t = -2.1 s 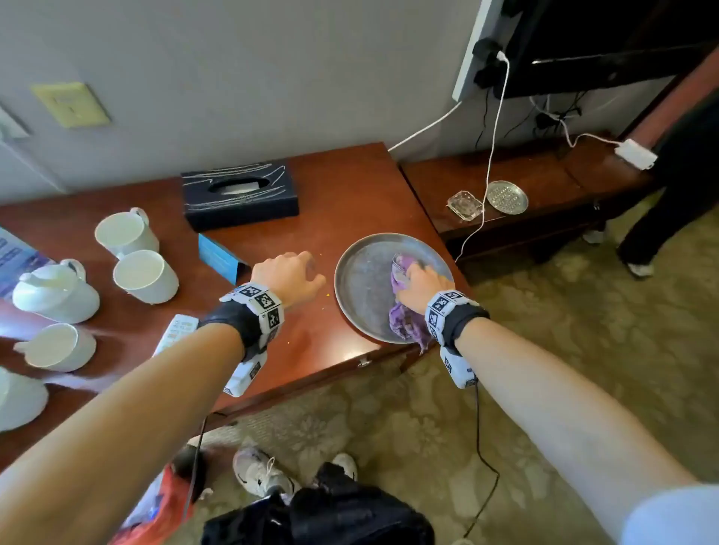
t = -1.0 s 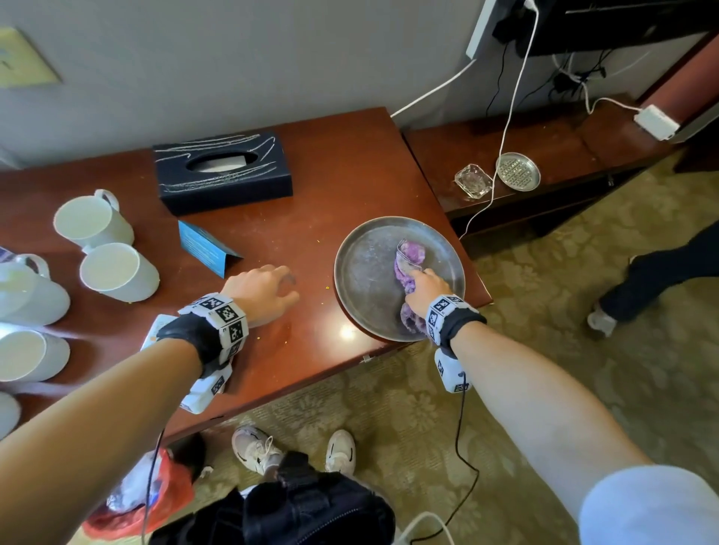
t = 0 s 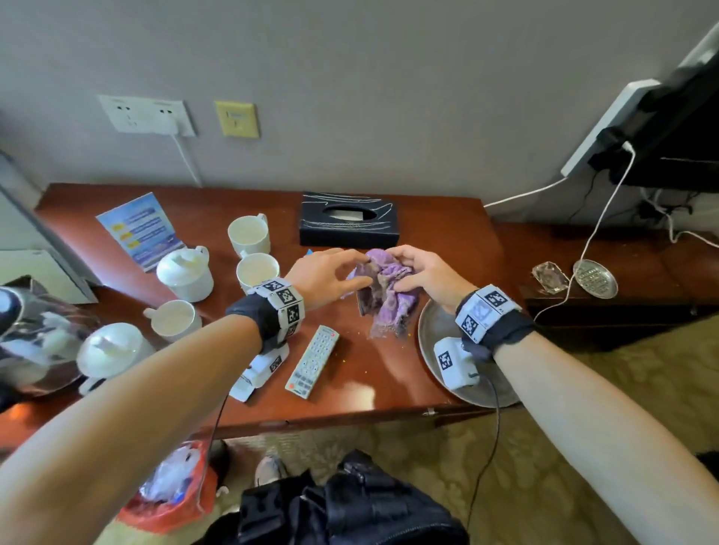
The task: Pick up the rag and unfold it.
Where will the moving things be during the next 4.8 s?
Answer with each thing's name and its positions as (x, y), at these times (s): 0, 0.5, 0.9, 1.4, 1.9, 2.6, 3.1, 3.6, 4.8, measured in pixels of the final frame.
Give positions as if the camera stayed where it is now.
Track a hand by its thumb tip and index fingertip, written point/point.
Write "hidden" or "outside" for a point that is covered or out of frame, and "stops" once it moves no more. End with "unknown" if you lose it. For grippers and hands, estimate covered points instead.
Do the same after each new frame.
purple patterned rag: (385, 290) (352, 289) (348, 272) (355, 278) (342, 286) (349, 281) (358, 271) (343, 287) (342, 286)
left hand: (370, 279)/(367, 264) (338, 258)/(339, 258) (332, 238)/(334, 239) (345, 234)/(337, 240) (347, 245)/(340, 247) (341, 250)/(341, 237) (346, 246)/(347, 222) (352, 256)/(338, 257) (333, 261)/(333, 255)
right hand: (394, 290)/(379, 261) (354, 256)/(349, 257) (355, 239)/(357, 245) (358, 225)/(350, 225) (357, 243)/(354, 244) (372, 236)/(369, 243) (371, 232)/(358, 224) (380, 238)/(364, 240) (364, 241)/(356, 244)

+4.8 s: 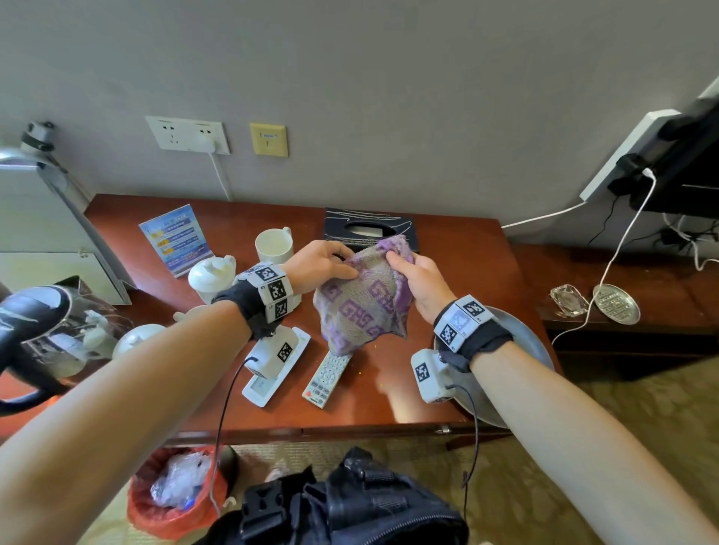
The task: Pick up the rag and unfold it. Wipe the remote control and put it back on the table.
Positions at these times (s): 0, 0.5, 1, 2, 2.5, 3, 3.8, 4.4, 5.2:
purple patterned rag: (364, 298) (362, 308) (397, 332) (403, 350) (406, 302) (400, 292) (386, 297) (382, 297) (356, 288)
white TV remote with many buttons: (328, 375) (328, 375) (328, 375) (334, 356) (371, 301) (373, 291) (362, 294) (350, 293) (334, 309)
left hand: (356, 273)/(356, 268) (356, 270)/(355, 272) (347, 341)/(333, 322) (349, 359)/(331, 335) (376, 298)/(374, 283) (376, 309)/(379, 260) (370, 316)/(378, 287) (364, 322)/(361, 289) (346, 316)/(355, 309)
right hand: (386, 256)/(379, 258) (376, 282)/(369, 279) (403, 299)/(405, 300) (414, 321)/(413, 320) (404, 276)/(402, 273) (406, 248)/(382, 260) (379, 267)/(381, 248) (377, 269)/(382, 251) (354, 301)/(351, 278)

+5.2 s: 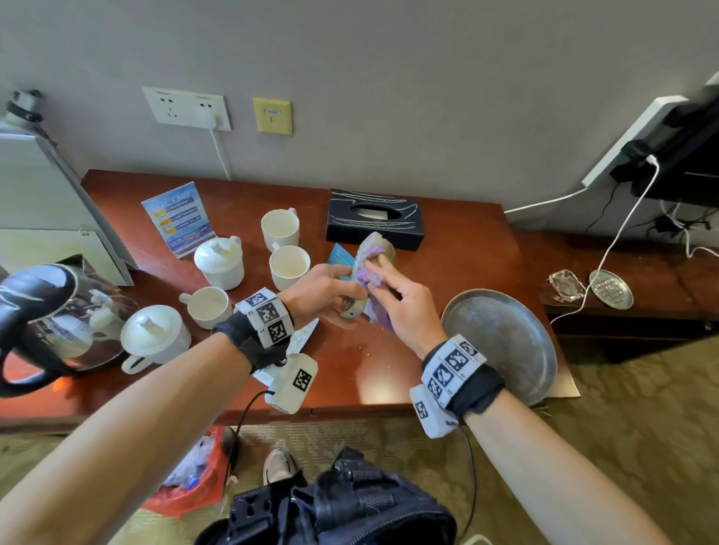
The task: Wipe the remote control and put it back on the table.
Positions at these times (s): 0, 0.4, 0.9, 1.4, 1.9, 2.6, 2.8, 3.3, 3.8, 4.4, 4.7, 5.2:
purple patterned rag: (373, 270) (383, 281) (385, 291) (388, 291) (388, 281) (382, 271) (392, 283) (387, 283) (386, 282) (386, 282) (394, 255) (397, 274)
white TV remote with many buttons: (359, 290) (361, 285) (365, 286) (369, 284) (369, 276) (366, 278) (376, 274) (374, 273) (370, 274) (371, 274) (375, 270) (380, 271)
left hand: (365, 298)/(372, 291) (363, 303)/(373, 294) (366, 309)/(376, 298) (370, 305)/(382, 294) (373, 291)/(382, 282) (373, 288)/(382, 275) (379, 296)/(389, 279) (377, 293)/(385, 278) (376, 286)/(383, 271) (375, 290)/(385, 276) (379, 282)/(386, 267) (379, 297)/(387, 271)
right hand: (372, 283)/(368, 259) (380, 254)/(378, 236) (383, 254)/(380, 238) (389, 253)/(384, 238) (387, 242)/(381, 229) (379, 267)/(373, 249) (394, 239)/(388, 224) (391, 244)/(386, 227) (386, 259)/(383, 237) (389, 251)/(385, 233) (391, 252)/(388, 231) (396, 240)/(398, 219)

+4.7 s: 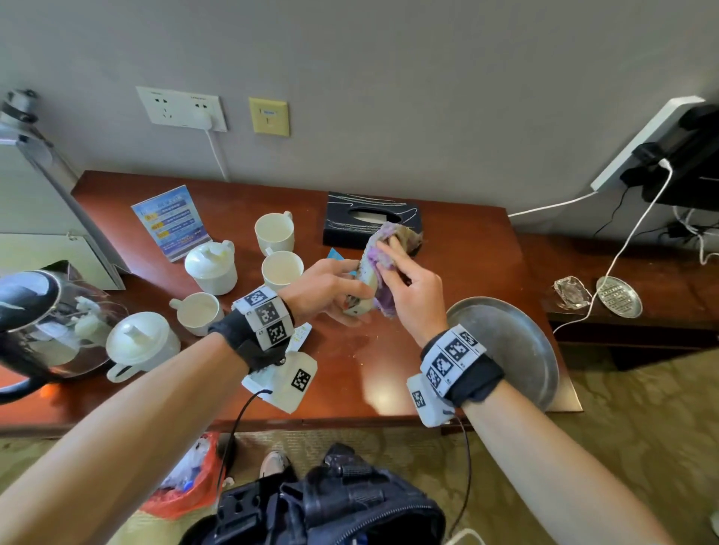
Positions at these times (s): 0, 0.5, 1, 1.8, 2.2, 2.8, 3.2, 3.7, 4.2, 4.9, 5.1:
purple patterned rag: (385, 266) (389, 285) (390, 289) (399, 284) (377, 297) (376, 299) (390, 295) (365, 298) (385, 321) (379, 313) (368, 289)
white TV remote with many buttons: (365, 281) (370, 282) (372, 284) (367, 274) (363, 280) (360, 280) (360, 275) (345, 269) (360, 280) (357, 278) (354, 276)
left hand: (369, 295)/(378, 278) (368, 310)/(379, 282) (368, 312)/(371, 277) (359, 307)/(351, 271) (361, 308)/(353, 273) (359, 304)/(361, 270) (347, 298)/(354, 269) (354, 279)/(356, 269) (351, 277)/(353, 269) (349, 276)/(352, 268) (357, 279)/(361, 271)
right hand: (382, 263)/(379, 241) (388, 250)/(391, 228) (393, 257)/(398, 237) (391, 263)/(388, 244) (384, 276)/(378, 255) (385, 276)/(383, 251) (409, 256)/(401, 254) (366, 269)/(363, 252) (400, 281)/(391, 272) (388, 273)/(378, 264) (371, 263)/(361, 253)

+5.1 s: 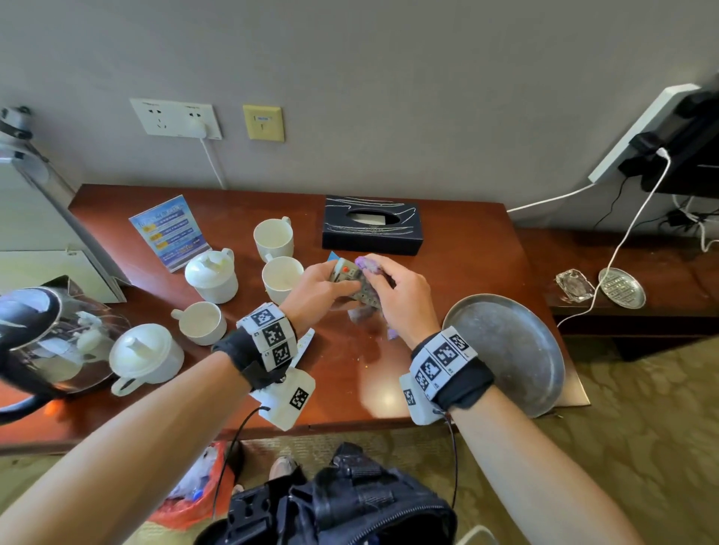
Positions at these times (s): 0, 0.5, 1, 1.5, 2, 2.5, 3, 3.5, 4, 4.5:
purple patterned rag: (370, 292) (380, 302) (382, 305) (374, 292) (388, 296) (370, 283) (379, 303) (381, 300) (376, 315) (354, 331)
white TV remote with many buttons: (355, 280) (356, 276) (361, 276) (356, 269) (365, 274) (354, 269) (349, 267) (335, 265) (350, 281) (345, 275)
left hand: (358, 282)/(362, 274) (351, 281)/(354, 271) (353, 285)/(360, 270) (358, 277)/(361, 262) (362, 292)/(366, 271) (355, 284)/(363, 267) (348, 274)/(345, 261) (330, 260)/(330, 249) (339, 277)/(350, 267) (354, 292)/(347, 263)
right hand: (372, 266)/(361, 256) (383, 270)/(376, 258) (396, 264)/(387, 258) (382, 262)/(379, 247) (406, 262)/(397, 257) (366, 273)/(360, 257) (394, 263)/(388, 253) (385, 265)/(376, 255) (382, 266)/(377, 253) (364, 286)/(361, 262)

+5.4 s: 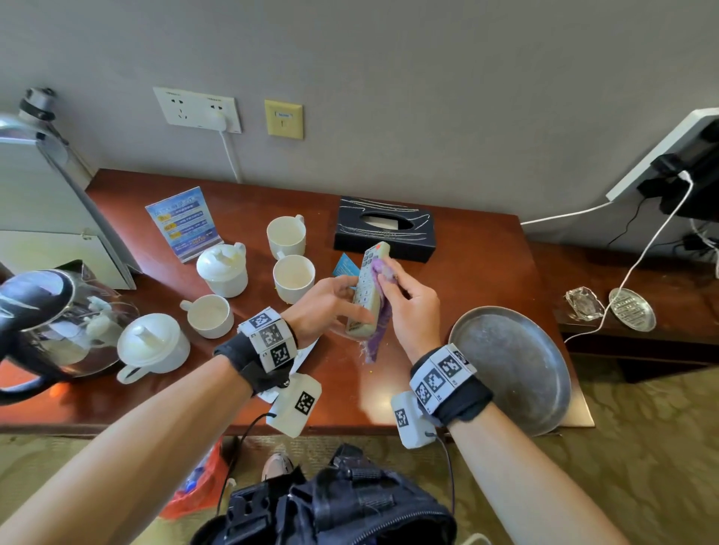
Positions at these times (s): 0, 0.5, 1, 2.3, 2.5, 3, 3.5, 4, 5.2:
purple patterned rag: (380, 315) (395, 301) (392, 303) (368, 337) (398, 297) (396, 303) (402, 309) (397, 309) (379, 312)
white TV remote with many buttons: (367, 291) (375, 308) (379, 306) (372, 282) (376, 292) (370, 284) (378, 288) (372, 291) (370, 271)
left hand: (366, 322)/(373, 294) (373, 339)/(387, 308) (377, 335)/(391, 303) (367, 321)/(382, 286) (366, 329)/(385, 287) (355, 319)/(362, 268) (362, 317)/(358, 307) (356, 316)/(348, 295) (359, 304)/(342, 286)
right hand: (380, 277)/(379, 256) (395, 267)/(397, 250) (396, 260)/(400, 243) (384, 282)/(379, 270) (396, 263)/(388, 255) (405, 263)/(399, 259) (420, 271)/(418, 266) (399, 276)/(396, 259) (386, 262)/(382, 274)

